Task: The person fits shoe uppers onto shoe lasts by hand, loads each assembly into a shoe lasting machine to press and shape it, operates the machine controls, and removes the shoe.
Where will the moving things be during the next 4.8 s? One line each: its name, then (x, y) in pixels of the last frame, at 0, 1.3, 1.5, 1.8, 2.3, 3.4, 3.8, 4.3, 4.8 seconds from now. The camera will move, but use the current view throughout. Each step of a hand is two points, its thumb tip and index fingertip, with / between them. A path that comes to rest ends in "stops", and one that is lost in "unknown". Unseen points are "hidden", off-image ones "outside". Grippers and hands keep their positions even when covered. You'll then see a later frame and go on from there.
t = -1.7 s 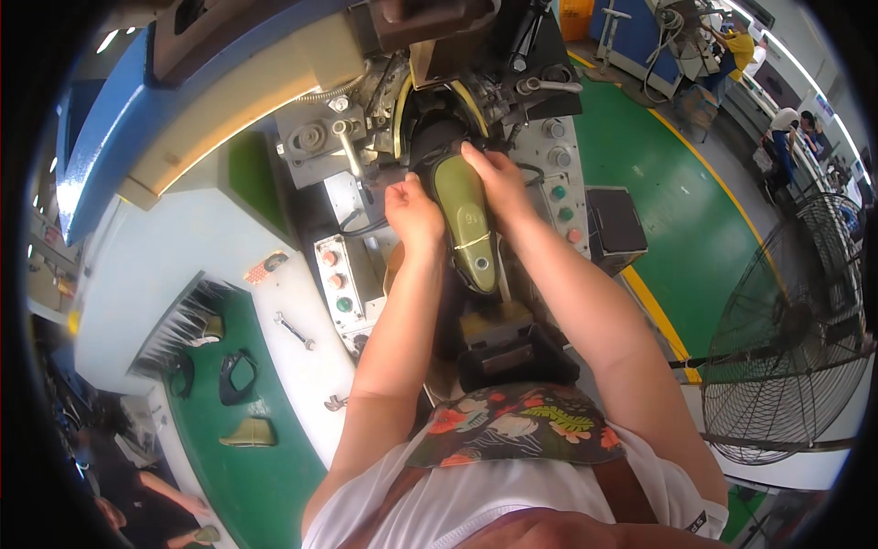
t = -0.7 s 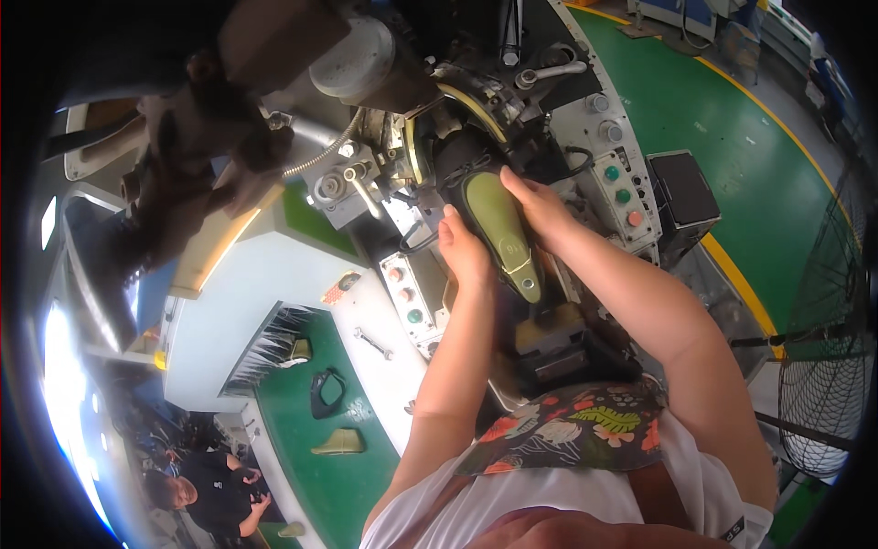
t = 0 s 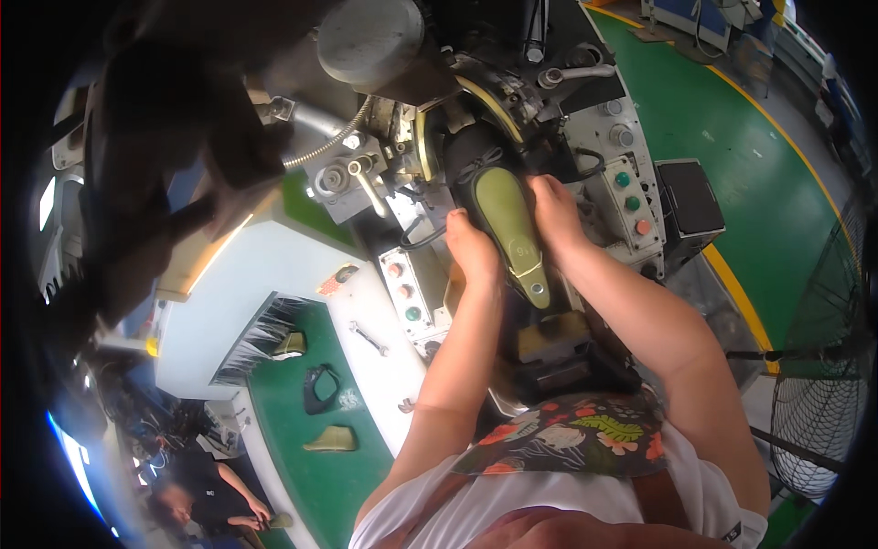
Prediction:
left hand: (459, 209)/(477, 208) (458, 207)/(479, 206) (457, 208)/(476, 207) (451, 211)/(473, 207) (450, 214)/(473, 205) (466, 372)/(428, 365) (469, 330)/(440, 321) (476, 328)/(462, 324) (479, 328)/(464, 327)
right hand: (532, 176)/(523, 187) (533, 181)/(523, 193) (527, 185)/(520, 190) (524, 181)/(513, 190) (526, 184)/(514, 192) (555, 289)/(558, 279) (556, 287)/(560, 280) unknown

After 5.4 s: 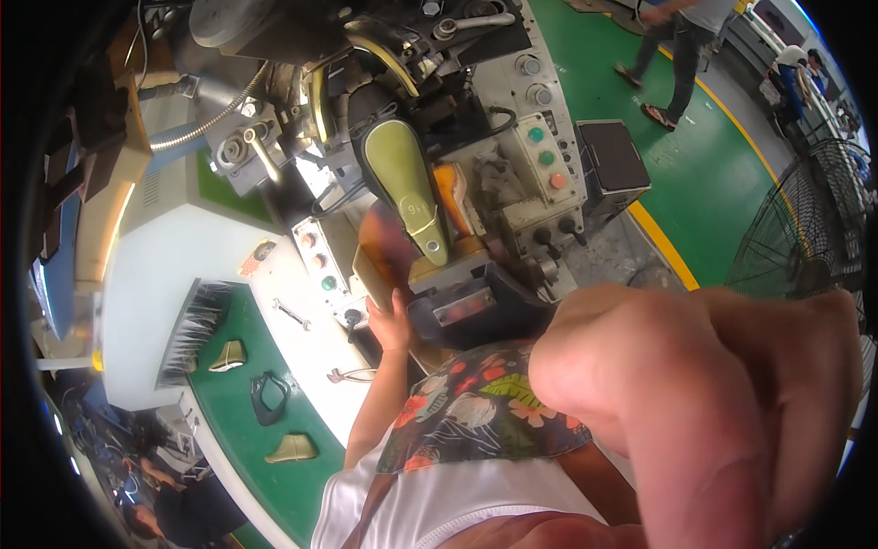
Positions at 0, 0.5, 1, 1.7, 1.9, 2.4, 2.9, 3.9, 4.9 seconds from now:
black shoe upper: (269, 398) (269, 398) (269, 398) (269, 398) (269, 398) (269, 398) (269, 398) (269, 398) (274, 423)
left hand: (396, 291)/(382, 292) (397, 290)/(382, 290) (399, 291)/(382, 287) (369, 320)/(337, 325) (395, 308)/(364, 303) (420, 307)/(388, 294) (489, 317)/(456, 295) (421, 437)/(406, 424) (293, 422)/(296, 427)
right hand: (798, 503)/(747, 533) (505, 205)/(496, 222) (477, 235)/(481, 243) (475, 233)/(480, 242) (474, 230)/(480, 241) (471, 212)/(480, 214) (461, 197)/(472, 202) (460, 193)/(470, 200) (404, 397)/(410, 392)

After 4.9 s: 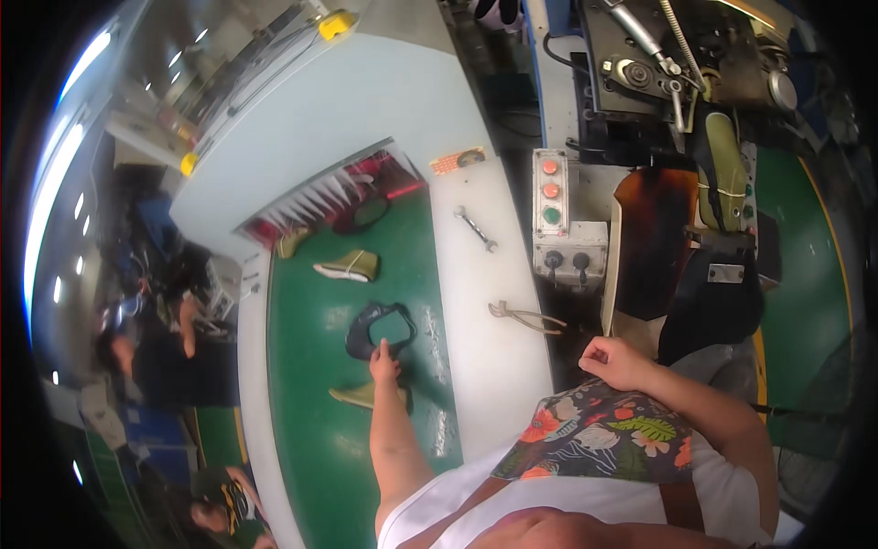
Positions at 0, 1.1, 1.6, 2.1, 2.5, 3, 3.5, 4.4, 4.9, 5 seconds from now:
green shoe last: (362, 397) (382, 397) (485, 336) (606, 340) (577, 341) (567, 343) (577, 343) (558, 345) (560, 344) (567, 340)
black shoe upper: (379, 331) (526, 371) hidden hidden hidden (536, 352) (529, 344) (513, 347) (527, 338) (534, 329)
left hand: (384, 341)/(378, 347) (366, 389)/(368, 388) (452, 360)/(468, 308) (527, 317)/(526, 279) (496, 329)/(484, 317) (461, 353)/(462, 344) (491, 331)/(489, 315) (469, 342)/(477, 333) (477, 320)/(490, 321) (487, 311)/(496, 314)
right hand: (580, 365)/(585, 363) (543, 379)/(528, 368) (562, 410)/(546, 341) (639, 385)/(624, 357) (633, 373)/(628, 347) (637, 311)/(634, 329) (613, 323)/(592, 337) (601, 329)/(582, 331) (622, 345)/(602, 334) (629, 342)/(609, 330)

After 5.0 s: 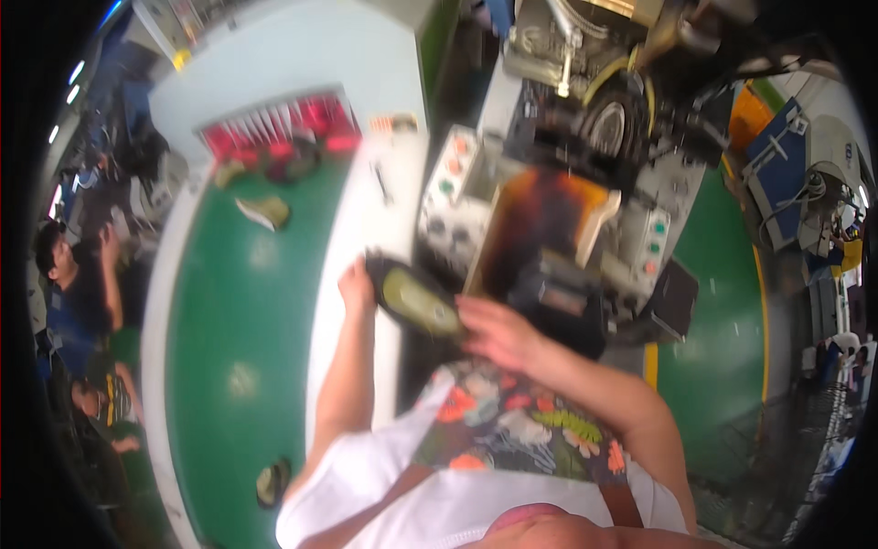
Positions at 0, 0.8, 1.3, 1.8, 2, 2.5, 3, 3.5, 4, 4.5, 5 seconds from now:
green shoe last: (418, 302) (425, 306) (488, 317) (601, 331) (609, 330) (578, 296) (579, 244) (578, 203) (561, 194) (572, 188) (556, 190)
black shoe upper: (387, 279) (406, 279) (488, 237) (574, 259) (582, 261) (596, 209) (599, 170) (598, 141) (577, 142) (592, 122) (591, 133)
left hand: (359, 256)/(370, 263) (389, 251)/(400, 256) (474, 172)/(481, 194) (576, 197)/(592, 201) (592, 213)/(609, 203) (569, 237)/(572, 226) (571, 184)/(569, 183) (583, 140)/(559, 145) (565, 144)/(554, 154) (577, 128)/(572, 129) (562, 138)/(562, 142)
right hand: (466, 315)/(455, 301) (481, 312)/(471, 300) (494, 251)/(490, 233) (609, 262)/(569, 238) (623, 271)/(581, 245) (609, 240)/(601, 227) (624, 187)/(603, 191) (622, 145)/(602, 153) (602, 147)/(594, 164) (609, 138)/(597, 141) (597, 147)/(595, 146)

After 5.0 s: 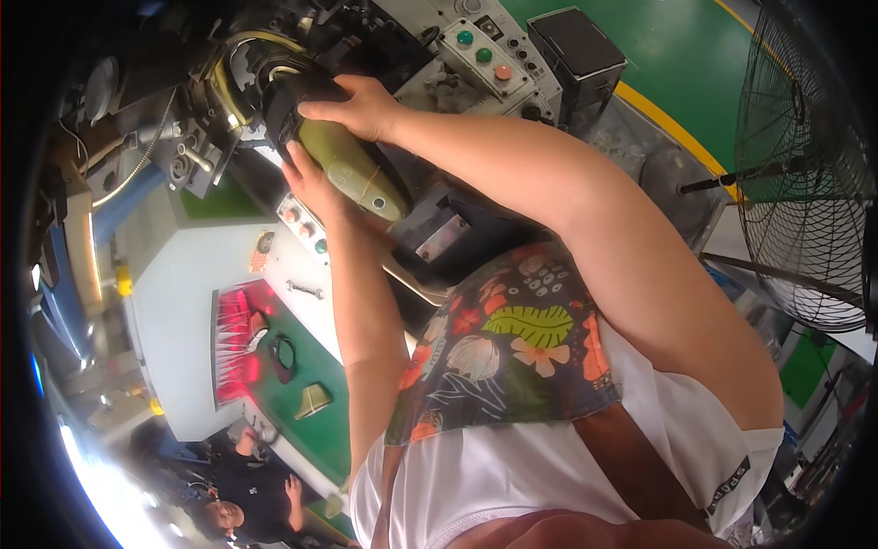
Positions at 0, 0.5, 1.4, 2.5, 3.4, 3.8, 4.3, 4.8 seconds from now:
green shoe last: (346, 165) (332, 170) (300, 146) (330, 128) stops
black shoe upper: (299, 104) (283, 111) (263, 86) (283, 77) (291, 76) (286, 78) stops
left hand: (290, 145)/(302, 135) (294, 152)/(311, 144) (294, 114)/(310, 117) (305, 130)/(323, 114) (304, 131)/(325, 119) (305, 136)/(328, 117) (346, 171)/(366, 164) (463, 238)/(466, 243)
right hand: (304, 116)/(324, 93) (314, 109)/(321, 106) (304, 54)/(325, 74) (364, 72)/(360, 85) (367, 73)/(365, 85) (363, 76)/(362, 90) (391, 91)/(392, 99) (440, 144)/(444, 137)

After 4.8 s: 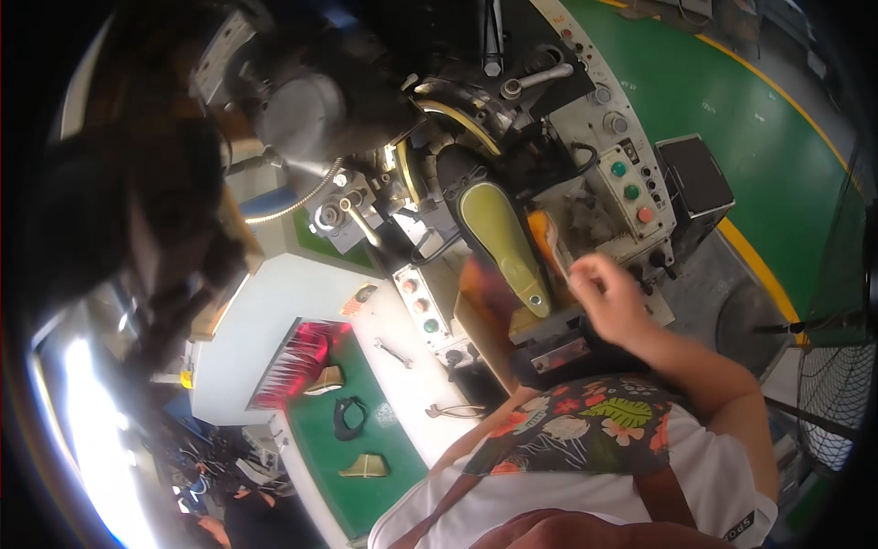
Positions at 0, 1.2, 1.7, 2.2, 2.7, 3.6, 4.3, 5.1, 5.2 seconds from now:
left hand: (555, 349)/(555, 354) (550, 365)/(547, 372) (551, 365)/(546, 370) (578, 348)/(573, 345) (576, 352)/(572, 351) (475, 196)/(485, 200) (463, 201)/(479, 203) stops
right hand: (578, 277)/(580, 271) (571, 338)/(571, 326) (569, 334)/(570, 322) (568, 301)/(571, 298) (583, 283)/(590, 286) (516, 163)/(499, 188) (506, 169)/(497, 191) (507, 170)/(503, 192) (508, 170)/(504, 193)

